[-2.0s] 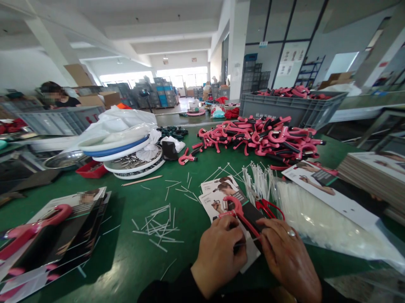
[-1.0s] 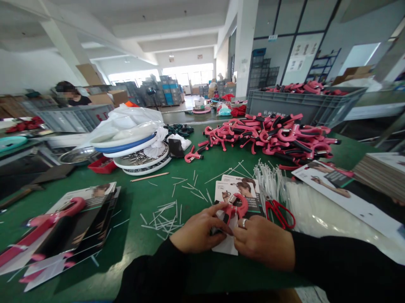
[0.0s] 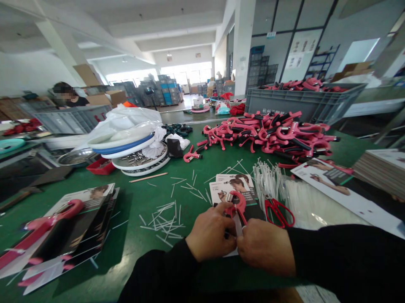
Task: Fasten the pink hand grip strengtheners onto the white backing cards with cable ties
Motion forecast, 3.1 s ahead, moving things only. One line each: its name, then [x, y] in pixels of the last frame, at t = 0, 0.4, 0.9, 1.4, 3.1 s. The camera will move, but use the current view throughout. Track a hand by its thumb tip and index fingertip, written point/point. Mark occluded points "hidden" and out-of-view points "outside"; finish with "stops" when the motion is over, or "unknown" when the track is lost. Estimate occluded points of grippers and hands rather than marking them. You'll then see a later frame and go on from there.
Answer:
pink and black hand grip strengthener: [236, 208] [236, 209] [235, 209] [235, 208] [53, 211]
printed white backing card: [238, 219] [239, 219] [242, 217] [240, 218] [60, 216]
red-handled scissors: [273, 205] [273, 205] [274, 202] [288, 217] [259, 224]
left hand: [231, 238]/[235, 237] [228, 239]/[233, 237] [224, 228]/[229, 223] [232, 216]/[234, 215] [192, 199]/[192, 196]
right hand: [246, 248]/[250, 252] [255, 236]/[254, 236] [278, 212]/[274, 205] [286, 241]/[274, 224] [262, 233]/[256, 220]

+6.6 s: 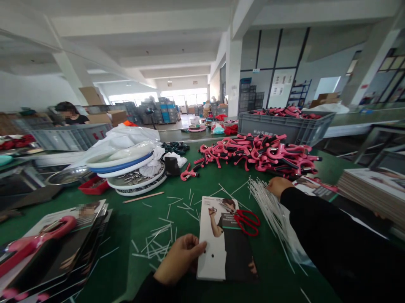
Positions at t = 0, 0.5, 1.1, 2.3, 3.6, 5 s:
red-handled scissors: [239, 216] [239, 216] [254, 218] stops
printed white backing card: [225, 238] [231, 246] [222, 247] [227, 248] [232, 281] [211, 215]
white cable tie: hidden [251, 231] hidden outside [280, 269] [248, 209]
left hand: [208, 241]/[199, 247] [217, 250]/[205, 256] [198, 245]/[190, 253] [203, 245]/[195, 255] [216, 271]/[211, 252] [210, 217]/[202, 208]
right hand: [263, 184]/[264, 181] [259, 207]/[260, 215] [252, 225]/[253, 220] [297, 259]/[294, 266] [282, 240]/[281, 249] [254, 208]/[256, 207]

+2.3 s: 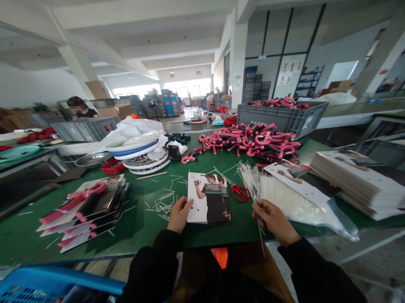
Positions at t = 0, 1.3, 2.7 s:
printed white backing card: [209, 198] [211, 217] [205, 186]
white cable tie: [259, 229] [242, 210] [226, 175]
left hand: [195, 200]/[189, 207] [201, 212]/[201, 207] [200, 183]/[196, 180]
right hand: [253, 203]/[255, 211] [245, 192]/[246, 200] [229, 173]/[232, 174]

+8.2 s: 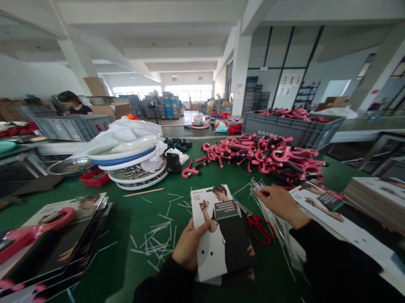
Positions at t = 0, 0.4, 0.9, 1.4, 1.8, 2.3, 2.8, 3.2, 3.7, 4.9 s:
printed white backing card: [221, 231] [219, 237] [214, 238] [221, 238] [224, 252] [225, 251] [235, 248] [243, 248] [259, 246] [274, 226]
white cable tie: hidden [265, 201] [260, 197] [246, 211] [246, 235] [236, 255] [252, 289] [264, 269] hidden [289, 252]
left hand: [213, 220]/[210, 212] [211, 225]/[199, 207] [203, 241]/[197, 221] [207, 246]/[204, 230] [205, 244]/[207, 237] [204, 242]/[205, 235] [216, 253]/[215, 241] [222, 244]/[222, 235] unknown
right hand: [257, 195]/[260, 202] [263, 201]/[266, 205] [262, 204]/[262, 205] [244, 216]/[246, 220] [229, 249]/[224, 252] [220, 260]/[213, 263] [228, 257]/[218, 261] [248, 269]/[231, 253] [249, 295]/[248, 260] [299, 262]/[292, 244]

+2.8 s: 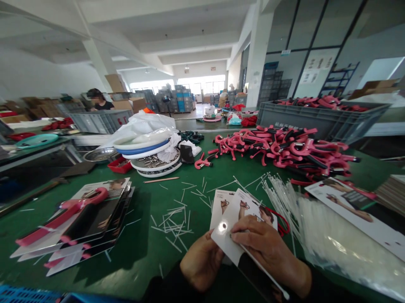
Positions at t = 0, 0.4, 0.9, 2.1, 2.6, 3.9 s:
printed white backing card: [247, 233] [255, 234] [272, 234] [289, 217] [285, 219] [229, 219]
white cable tie: [263, 269] [274, 254] hidden [304, 243] hidden [233, 238]
left hand: [228, 236]/[227, 226] [234, 229]/[234, 221] unknown
right hand: [240, 240]/[230, 242] [259, 252]/[243, 237] [260, 275]/[260, 245] [315, 254]/[308, 237] [316, 252]/[305, 238] [250, 255]/[243, 239]

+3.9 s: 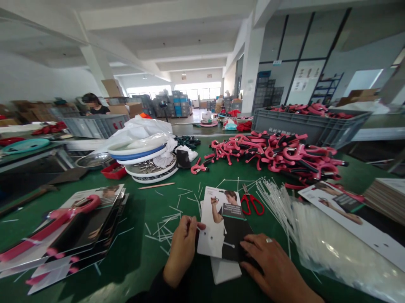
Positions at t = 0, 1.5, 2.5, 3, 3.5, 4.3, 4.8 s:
printed white backing card: [225, 225] [229, 227] [231, 232] stops
white cable tie: [225, 227] [230, 234] hidden hidden hidden hidden hidden
white cable tie: [229, 245] [241, 253] stops
pink and black hand grip strengthener: [199, 167] [197, 168] [232, 238] [227, 235] [223, 224] [225, 219] [229, 218]
left hand: [199, 218]/[200, 227] [216, 248]/[215, 214] [224, 231]/[222, 222] [218, 220]/[216, 218] [226, 208]/[225, 205] [226, 214]/[236, 215] [225, 216]/[237, 217]
right hand: [246, 262]/[239, 245] [210, 174]/[210, 170] [251, 238]/[241, 232] [238, 240]/[233, 237] [230, 228]/[231, 229] [229, 215]/[230, 223] [229, 217]/[232, 225]

